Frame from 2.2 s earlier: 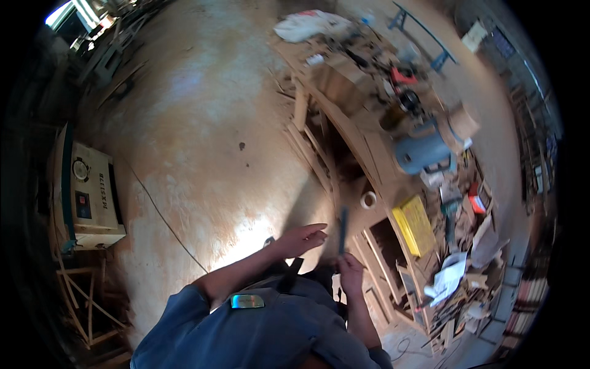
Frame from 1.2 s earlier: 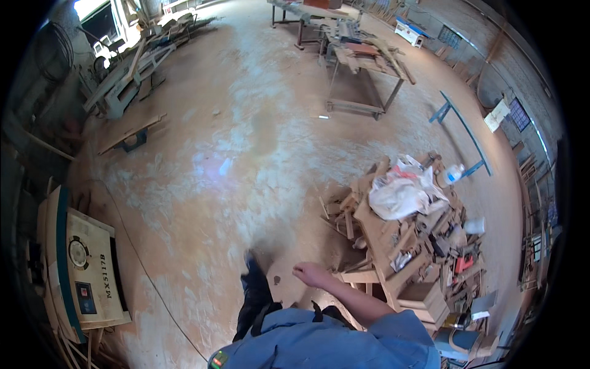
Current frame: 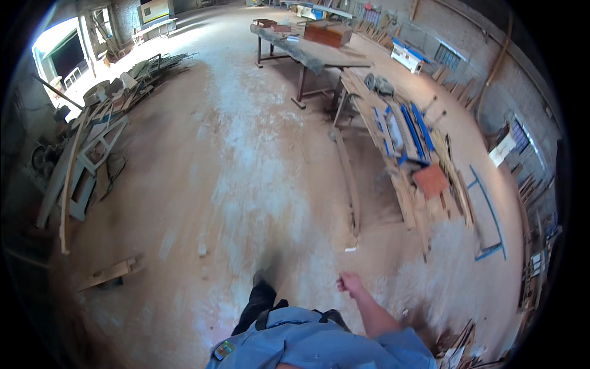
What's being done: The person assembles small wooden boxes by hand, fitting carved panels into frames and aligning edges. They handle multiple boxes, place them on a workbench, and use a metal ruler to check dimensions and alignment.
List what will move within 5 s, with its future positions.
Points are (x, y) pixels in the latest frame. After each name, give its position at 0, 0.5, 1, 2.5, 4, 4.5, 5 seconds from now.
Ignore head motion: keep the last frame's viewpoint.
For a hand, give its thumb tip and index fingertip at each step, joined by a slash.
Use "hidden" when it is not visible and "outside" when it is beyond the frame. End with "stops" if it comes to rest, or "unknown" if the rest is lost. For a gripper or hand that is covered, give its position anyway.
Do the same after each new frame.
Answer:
small metal ruler: (205, 302) (204, 188) hidden (253, 31) (274, 30) stops
left hand: (222, 339)/(223, 345) (202, 191)/(204, 194) (211, 160)/(211, 162) (251, 30)/(253, 31) (273, 28)/(272, 29) stops
right hand: (340, 273)/(337, 278) (318, 223)/(317, 227) (293, 109)/(291, 111) (259, 32)/(258, 33) (277, 31)/(276, 31) stops

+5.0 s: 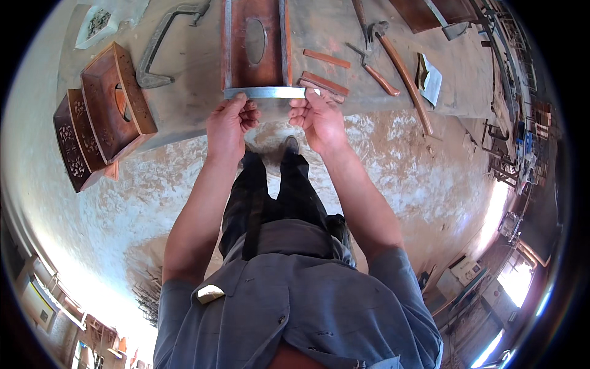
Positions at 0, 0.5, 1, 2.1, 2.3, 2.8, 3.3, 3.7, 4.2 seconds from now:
left hand: (241, 94)/(245, 100) (240, 94)/(245, 100) (240, 95)/(245, 100) (207, 204)/(212, 203) (207, 210)/(210, 208) (205, 214)/(207, 213) stops

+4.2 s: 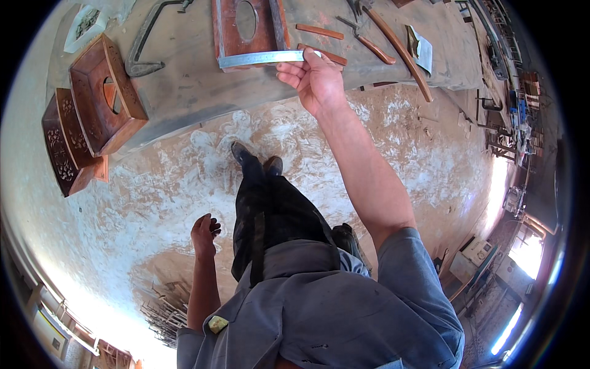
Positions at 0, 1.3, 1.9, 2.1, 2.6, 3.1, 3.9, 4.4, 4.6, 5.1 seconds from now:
small metal ruler: (269, 57) hidden (269, 56) (269, 56) (269, 57) (268, 57) (248, 101) (165, 119) (159, 116) (135, 125)
left hand: (208, 216)/(210, 216) (209, 219)/(212, 218) (210, 220)/(211, 219) (209, 220)/(211, 218) (208, 218)/(210, 217) (210, 218)/(212, 217) (203, 214)/(205, 210) (134, 155)/(143, 151) (125, 149)/(133, 147) (111, 149)/(117, 152)

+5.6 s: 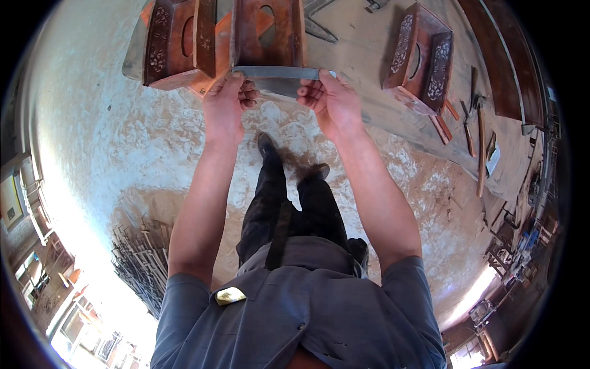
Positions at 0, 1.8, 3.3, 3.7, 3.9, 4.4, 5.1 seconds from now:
small metal ruler: (284, 72) (284, 72) (285, 73) (285, 73) (286, 73) (285, 72) (287, 84)
left hand: (238, 75)/(243, 79) (238, 75)/(236, 74) (238, 75)/(234, 67) (238, 76)/(234, 67) (239, 76)/(234, 67) (238, 75)/(233, 67) (246, 88)/(241, 79)
right hand: (325, 70)/(314, 76) (325, 70)/(314, 75) (326, 70)/(315, 75) (326, 70)/(315, 74) (327, 71)/(315, 75) (327, 70)/(315, 74) (332, 81)/(320, 86)

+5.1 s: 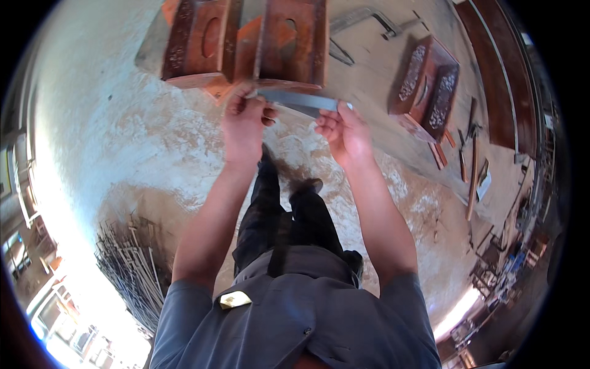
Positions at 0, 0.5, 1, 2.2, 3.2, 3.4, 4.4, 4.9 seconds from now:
small metal ruler: (301, 99) (251, 108) (203, 121) (191, 85) (197, 84) (197, 83) (200, 82) (200, 79)
left hand: (262, 98)/(257, 88) (210, 109)/(213, 109) (205, 128)/(209, 132) (166, 90)/(168, 94) (166, 86)/(171, 90) (167, 85)/(171, 90) (169, 84)/(174, 86) (170, 82)/(177, 82)
right hand: (344, 101)/(332, 104) (290, 106)/(282, 106) (225, 148)/(224, 148) unknown

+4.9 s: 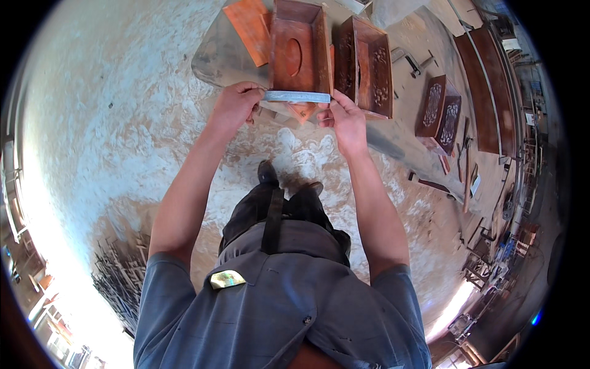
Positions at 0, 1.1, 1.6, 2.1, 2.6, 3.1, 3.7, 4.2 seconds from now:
left hand: (262, 92)/(265, 94) (256, 89)/(259, 91) stops
right hand: (334, 101)/(328, 92) (326, 97)/(321, 86) (326, 97)/(322, 86) (366, 151)/(369, 141) (388, 123)/(390, 115) (392, 110)/(392, 107) stops

